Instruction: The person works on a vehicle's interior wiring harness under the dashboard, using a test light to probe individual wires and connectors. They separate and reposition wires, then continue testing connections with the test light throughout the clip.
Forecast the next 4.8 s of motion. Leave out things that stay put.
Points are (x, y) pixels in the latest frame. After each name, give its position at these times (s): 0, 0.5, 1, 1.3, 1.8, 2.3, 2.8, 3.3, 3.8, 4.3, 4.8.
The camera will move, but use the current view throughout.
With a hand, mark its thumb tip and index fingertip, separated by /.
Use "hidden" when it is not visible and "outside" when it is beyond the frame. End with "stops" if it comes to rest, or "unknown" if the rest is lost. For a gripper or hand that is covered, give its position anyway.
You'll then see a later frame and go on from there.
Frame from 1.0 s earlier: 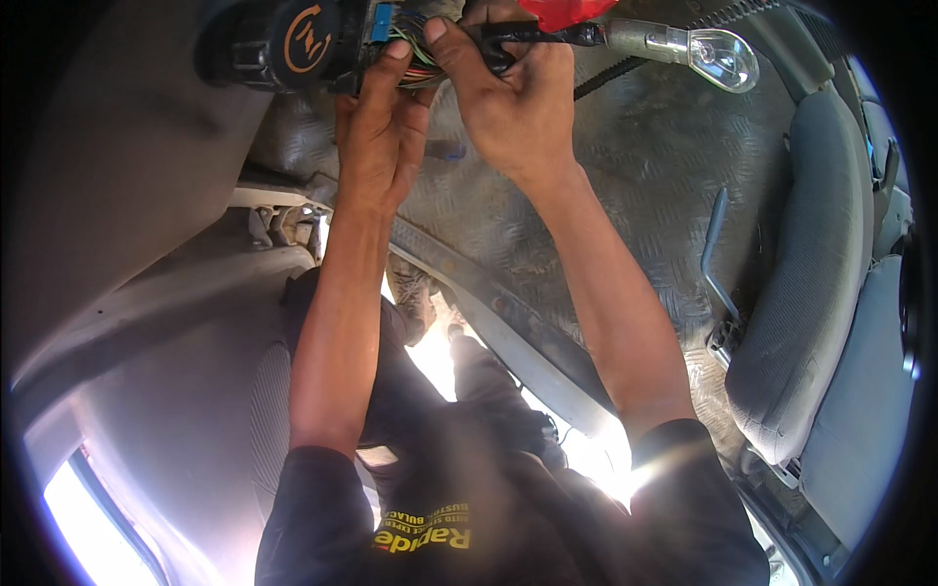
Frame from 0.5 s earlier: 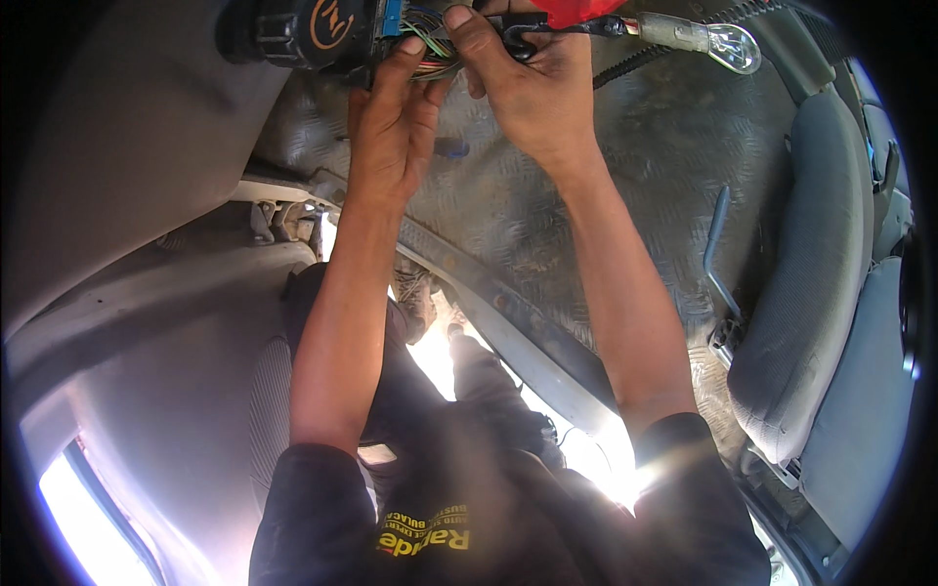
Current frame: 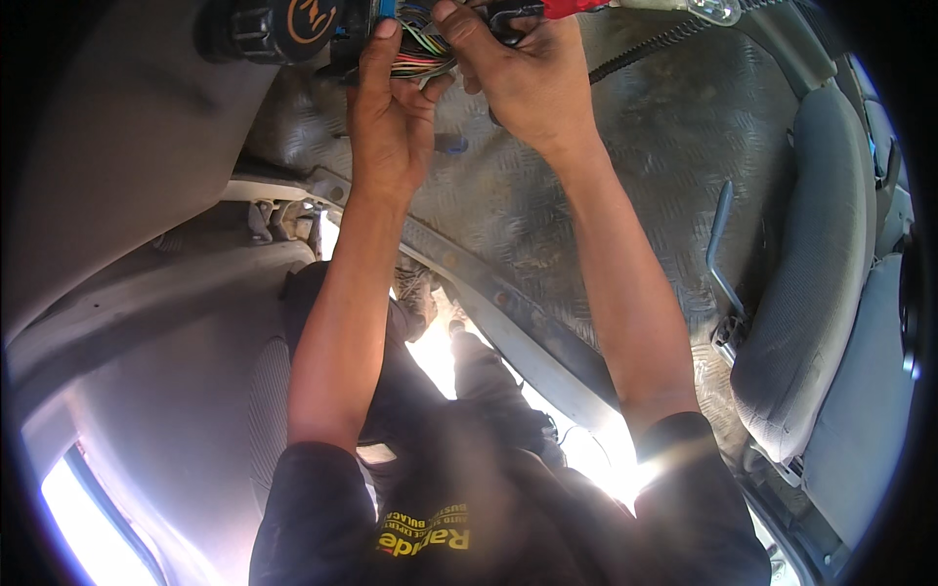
test light with clear bulb: (621, 3) (620, 2) (611, 1) (614, 5) (580, 41) (574, 46) (620, 4) (584, 17) (603, 8) (611, 10) (605, 20)
wiring harness connector block with coloured wires: (396, 37) (397, 38) (398, 37) (399, 37) (395, 40) (401, 40) (405, 32) (389, 49) (410, 46) stops
left hand: (380, 35)/(406, 21) (377, 31)/(412, 14) (371, 31)/(422, 10) (377, 23)/(442, 5) (369, 40)/(415, 30) (370, 39)/(424, 28) (341, 39)/(419, 8) (326, 57)/(371, 21) (370, 24)/(398, 5) stops
right hand: (448, 8)/(452, 13) (452, 4)/(452, 9) (442, 10)/(446, 2) (442, 14)/(448, 17) (435, 27)/(443, 41) (433, 31)/(451, 45) outside/(469, 1) (424, 18)/(434, 35) (456, 3)/outside (456, 4)/outside (455, 8)/outside

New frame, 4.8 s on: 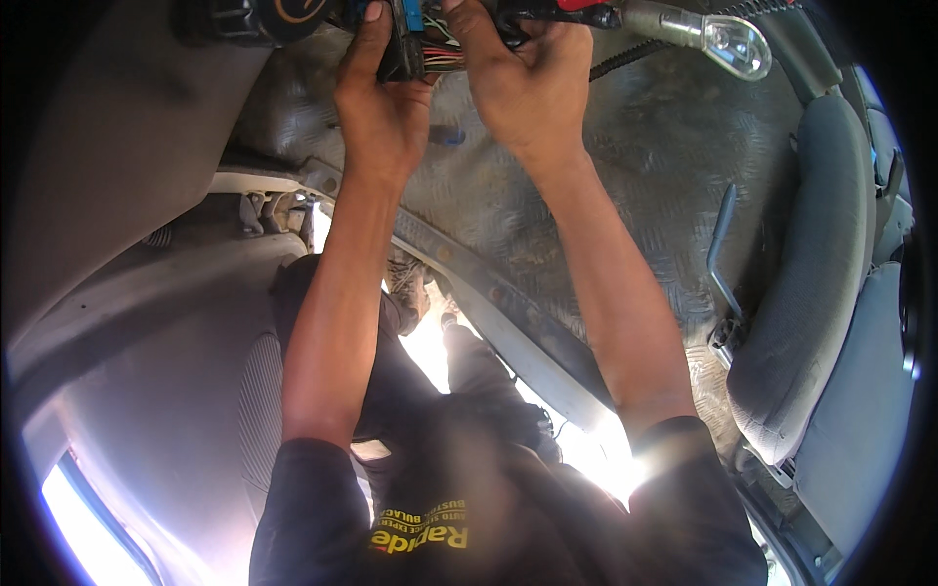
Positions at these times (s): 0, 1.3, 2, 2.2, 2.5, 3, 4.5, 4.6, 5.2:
test light with clear bulb: (616, 15) (589, 27) (646, 41) (635, 38) (612, 32) (618, 23) (614, 74) (614, 79) (643, 58)
left hand: (373, 9)/outside (360, 23)/outside (362, 19)/(388, 9) (366, 19)/(394, 12) (365, 21)/(391, 7) (366, 20)/outside (382, 18)/(399, 10) (382, 18)/(400, 9) outside
right hand: outside (444, 4)/(444, 7) outside outside outside outside outside outside outside

